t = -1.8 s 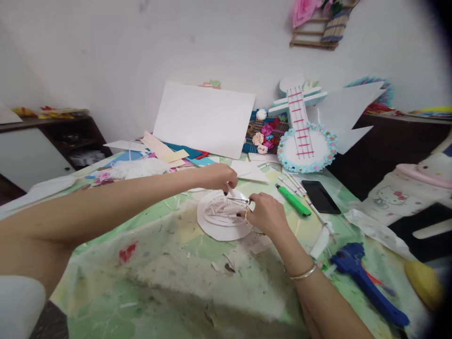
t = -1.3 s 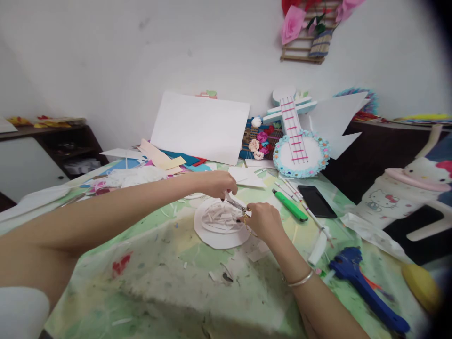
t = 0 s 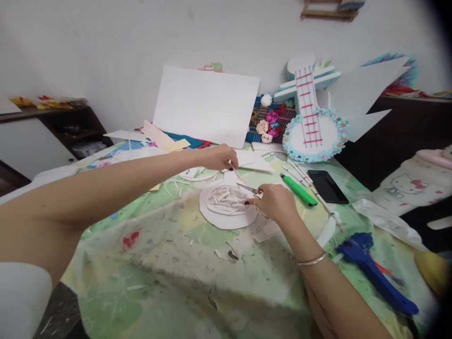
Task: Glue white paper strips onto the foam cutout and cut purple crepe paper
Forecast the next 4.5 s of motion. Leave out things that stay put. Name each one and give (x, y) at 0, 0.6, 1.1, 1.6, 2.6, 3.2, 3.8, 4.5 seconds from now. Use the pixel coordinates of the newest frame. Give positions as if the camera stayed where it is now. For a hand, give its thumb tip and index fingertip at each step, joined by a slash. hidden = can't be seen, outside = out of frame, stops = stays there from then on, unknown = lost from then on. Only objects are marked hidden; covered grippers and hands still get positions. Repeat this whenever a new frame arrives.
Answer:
gold-handled scissors: (256, 193) (252, 193) (254, 196) (252, 192) (253, 193) (276, 187) stops
long white strip: (238, 175) (248, 185) (239, 181) (240, 181) (235, 173) hidden hidden hidden
left hand: (230, 167)/(236, 172) (243, 179)/(245, 185) (235, 173)/(241, 178) (236, 177)/(242, 178) (233, 177)/(231, 175) (223, 181)/(225, 181) (221, 181)/(223, 182) (218, 178)/(222, 178)
right hand: (248, 200)/(259, 196) (244, 198)/(255, 193) (247, 201)/(258, 199) (245, 199)/(256, 193) (247, 198)/(258, 198) (277, 190)/(280, 186) (281, 193)/(280, 193) (268, 192)/(268, 192)

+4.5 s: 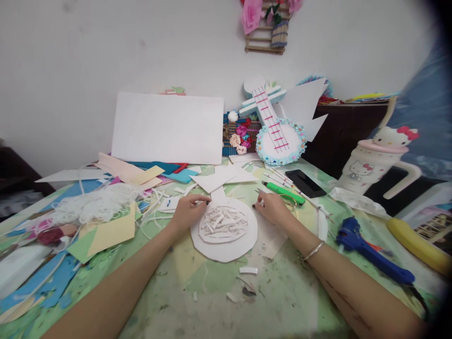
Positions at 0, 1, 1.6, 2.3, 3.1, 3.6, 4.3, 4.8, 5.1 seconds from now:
gold-handled scissors: (267, 198) hidden hidden hidden hidden (262, 208) stops
left hand: (206, 202)/(211, 201) (207, 207)/(219, 205) (197, 202)/(205, 201) (204, 207)/(211, 207) (204, 205)/(209, 205) (198, 202)/(197, 204) (201, 202)/(203, 197) (199, 202)/(205, 204) (201, 203)/(208, 199)
right hand: (260, 203)/(259, 203) (231, 201)/(228, 198) (233, 203)/(225, 206) (232, 208)/(231, 214) (240, 193)/(235, 196) (246, 196)/(240, 197) (234, 194)/(233, 192) (228, 191)/(224, 190) (235, 193)/(235, 194)

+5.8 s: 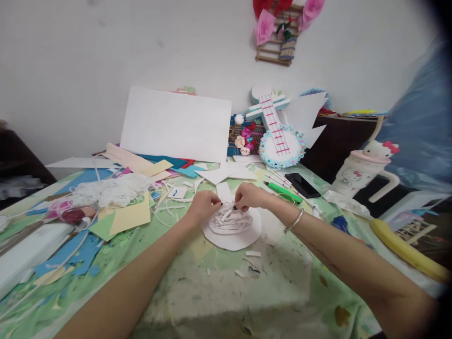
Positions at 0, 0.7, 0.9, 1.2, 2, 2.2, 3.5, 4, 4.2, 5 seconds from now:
short wide white strip: (253, 253) (253, 253) (253, 253) (251, 251) (236, 207) (235, 208) hidden hidden hidden hidden
left hand: (218, 202)/(221, 204) (219, 208)/(226, 209) (217, 205)/(224, 205) (219, 206)/(222, 206) (215, 207)/(222, 208) (214, 208)/(223, 209) (251, 268)/(257, 263) (233, 275)/(235, 279) (210, 261)/(211, 260) (208, 227)/(207, 223)
right hand: (239, 207)/(238, 209) (237, 205)/(232, 206) (248, 197)/(240, 200) (259, 255)/(254, 249) (245, 208)/(240, 211) (247, 208)/(238, 211) (281, 227)/(281, 224) (283, 217)/(285, 217) (285, 215)/(285, 216) (285, 217)/(287, 220)

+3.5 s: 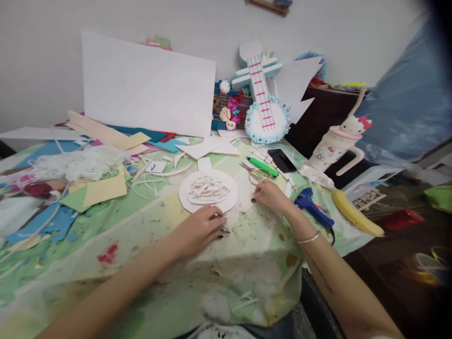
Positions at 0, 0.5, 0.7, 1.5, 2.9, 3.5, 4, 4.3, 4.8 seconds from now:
left hand: (221, 229)/(227, 225) (205, 235)/(207, 238) (186, 225)/(188, 224) (183, 197)/(183, 194) (187, 188)/(194, 189) (148, 186)/(148, 191) (145, 168)/(146, 171) (145, 157)/(143, 155) (204, 172)/(202, 171)
right hand: (255, 197)/(256, 194) (257, 187)/(259, 188) (259, 186)/(260, 187) (259, 188)/(261, 190) (257, 191)/(260, 189) (259, 188)/(260, 187) (258, 188)/(259, 188) (260, 187)/(260, 187) (279, 181)/(278, 179)

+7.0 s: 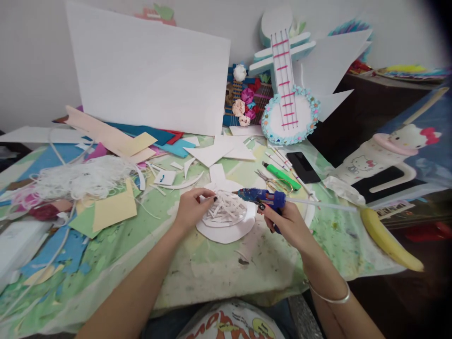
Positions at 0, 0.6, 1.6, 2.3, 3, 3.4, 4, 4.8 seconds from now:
blue hot glue gun: (265, 200) (245, 211) (249, 227) (243, 226) (247, 228) (255, 228) (243, 234) (242, 238)
left hand: (213, 197)/(214, 196) (208, 200)/(209, 201) (206, 201)/(209, 202) (204, 204)/(206, 203) (204, 202)/(206, 202) stops
right hand: (261, 206)/(265, 222) (244, 219)/(241, 214) (249, 235)/(249, 235) (244, 233)/(245, 231) (249, 236)/(249, 236) (256, 238)/(259, 244) (244, 245)/(249, 246) (241, 248)/(248, 249)

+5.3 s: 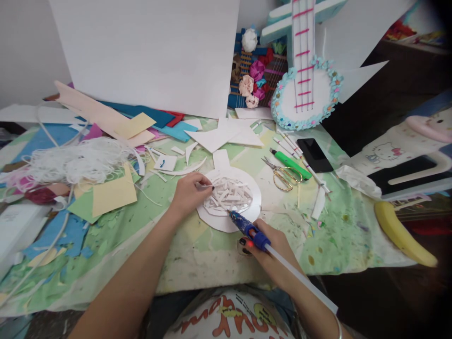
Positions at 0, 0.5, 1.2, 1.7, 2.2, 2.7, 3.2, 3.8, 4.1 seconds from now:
left hand: (209, 188)/(211, 187) (210, 185)/(209, 184) (210, 184)/(216, 180) (206, 184)/(213, 180) (203, 181)/(205, 174) (201, 187)/(207, 185) (211, 189)/(212, 189) (215, 191)/(221, 193) (222, 200)/(222, 195)

